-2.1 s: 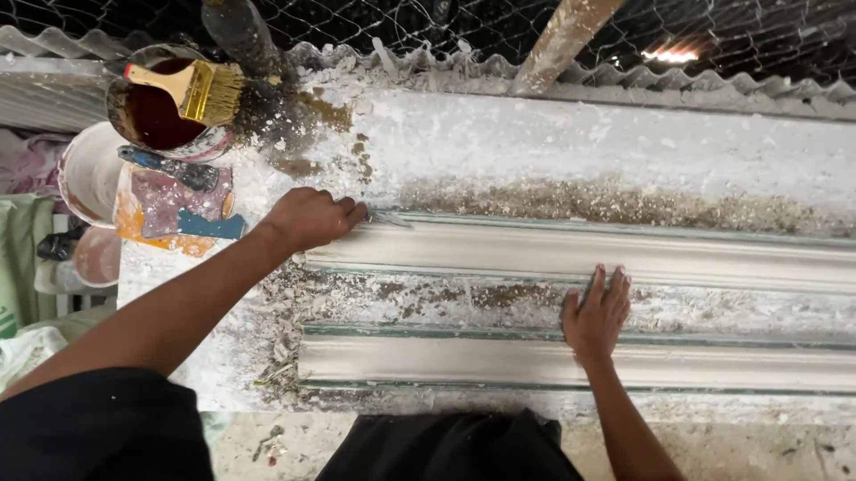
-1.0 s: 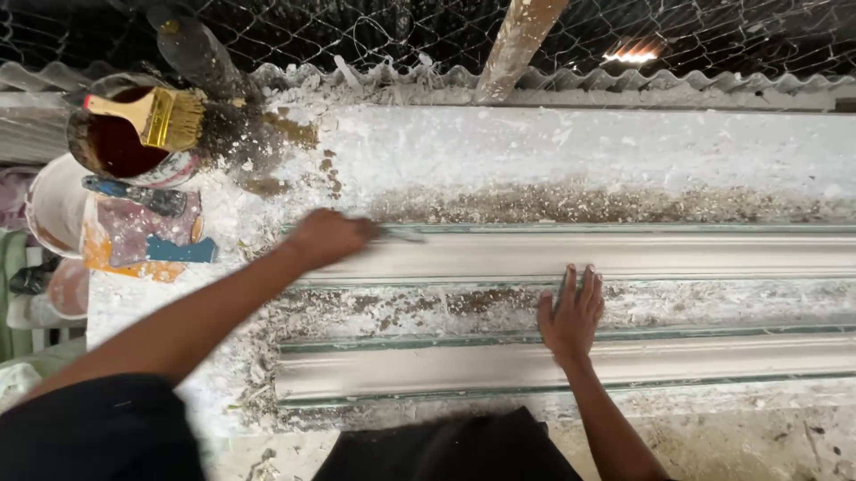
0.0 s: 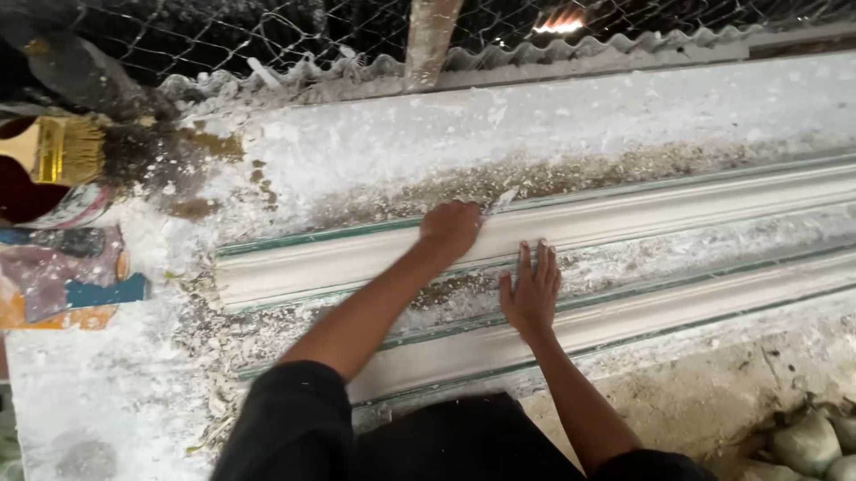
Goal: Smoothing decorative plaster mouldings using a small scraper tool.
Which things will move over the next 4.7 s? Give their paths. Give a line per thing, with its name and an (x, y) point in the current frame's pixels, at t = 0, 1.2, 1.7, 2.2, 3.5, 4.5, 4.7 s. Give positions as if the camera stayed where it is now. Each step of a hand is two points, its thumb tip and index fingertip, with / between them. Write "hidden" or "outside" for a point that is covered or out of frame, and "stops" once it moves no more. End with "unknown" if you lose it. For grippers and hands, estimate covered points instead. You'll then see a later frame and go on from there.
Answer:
small plaster-covered metal scraper: (490, 207) (551, 204) (443, 235) (470, 224) (539, 200) (571, 189) (592, 189)
left hand: (472, 221)/(466, 221) (533, 211)/(534, 205) (478, 239)/(486, 212) (451, 237)/(464, 218) (533, 216)/(528, 204) (555, 185)/(544, 188) (569, 188)/(563, 188)
right hand: (506, 272)/(527, 243) (518, 282)/(531, 249) (654, 249)/(671, 220) (653, 251)/(671, 221) (660, 253)/(674, 225) (658, 256)/(674, 225) (683, 254)/(693, 225)

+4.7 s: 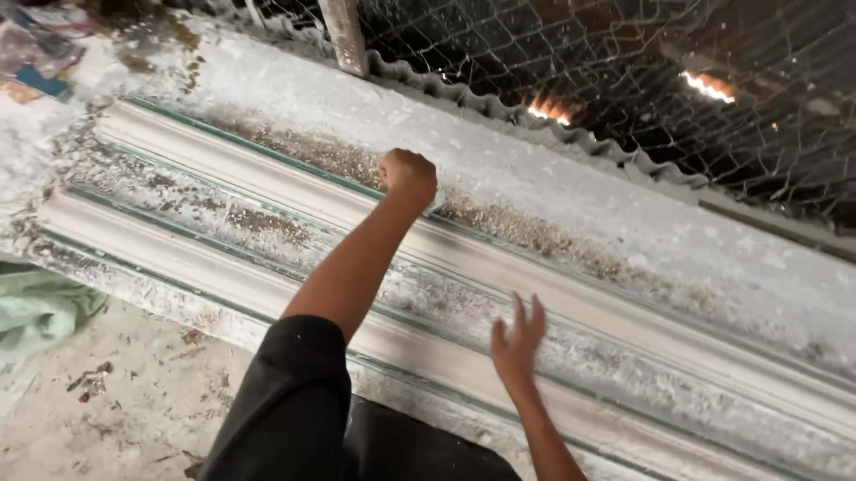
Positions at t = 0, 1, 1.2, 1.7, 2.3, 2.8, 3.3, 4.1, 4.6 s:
small plaster-covered metal scraper: (435, 202) (484, 227) (417, 210) (451, 223) (474, 227) (575, 271) (688, 306) (566, 335) (569, 325)
left hand: (411, 187)/(407, 184) (475, 228)/(470, 225) (388, 198)/(413, 199) (423, 215)/(454, 218) (463, 235)/(478, 225) (569, 267)/(559, 265) (667, 286)/(657, 289) (555, 356)/(549, 332) (560, 348)/(557, 326)
right hand: (495, 313)/(514, 288) (600, 347)/(623, 330) (603, 344)/(624, 328) (603, 342)/(627, 329) (602, 339)/(627, 328) (607, 345)/(629, 327) (622, 371)/(641, 343) (773, 416)/(800, 402) (773, 417)/(807, 403)

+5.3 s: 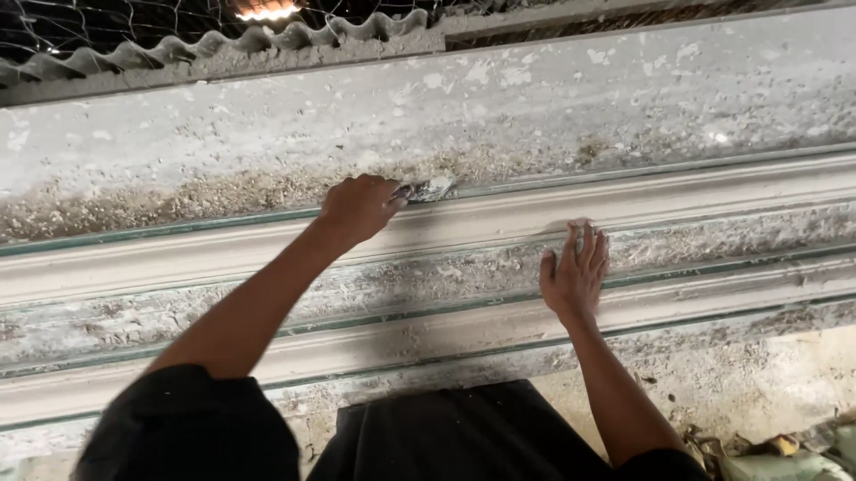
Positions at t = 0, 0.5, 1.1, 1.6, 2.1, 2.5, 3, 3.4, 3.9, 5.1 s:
small plaster-covered metal scraper: (412, 192) (513, 194) (598, 183) (497, 200) (509, 192) (685, 166) (450, 183) (668, 164) (690, 161) (795, 161)
left hand: (398, 202)/(386, 196) (476, 199)/(483, 190) (564, 197)/(563, 192) (492, 212)/(487, 191) (477, 199)/(502, 185) (662, 167)/(654, 162) (451, 195)/(430, 182) (656, 178)/(641, 173) (668, 166)/(687, 153) (785, 173)/(756, 171)
right hand: (549, 253)/(574, 223) (547, 247)/(573, 218) (546, 260)/(574, 229) (735, 240)/(761, 209) (742, 235)/(766, 207) (745, 236)/(768, 208) (733, 235)/(763, 207) (756, 236)/(775, 206) (803, 229)/(822, 203) outside

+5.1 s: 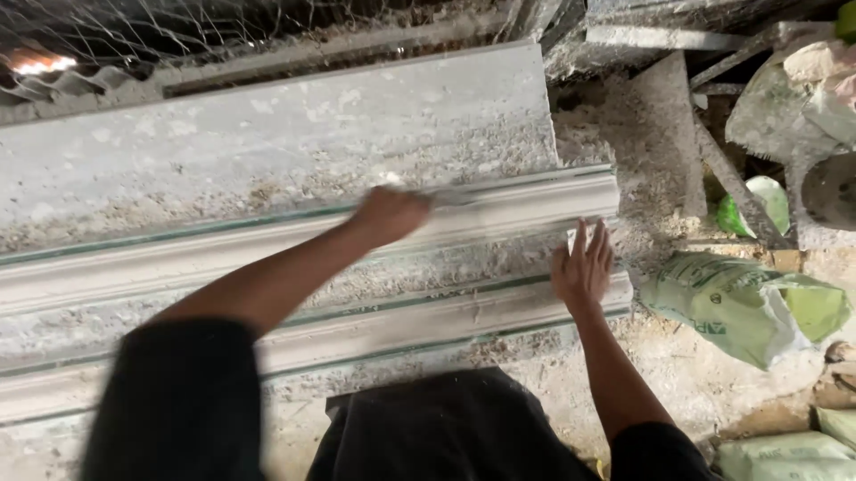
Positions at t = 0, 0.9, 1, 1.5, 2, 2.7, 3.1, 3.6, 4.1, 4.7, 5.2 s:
small plaster-covered metal scraper: (439, 199) (417, 200) (505, 185) (511, 181) (575, 182) (546, 183) (517, 170) (513, 247) (121, 475) outside outside
left hand: (422, 212)/(411, 210) (409, 198)/(417, 186) (490, 190)/(512, 185) (498, 192)/(518, 185) (549, 196)/(544, 199) (542, 185)/(541, 183) (516, 178)/(521, 172) (501, 256)/(499, 236) outside outside outside

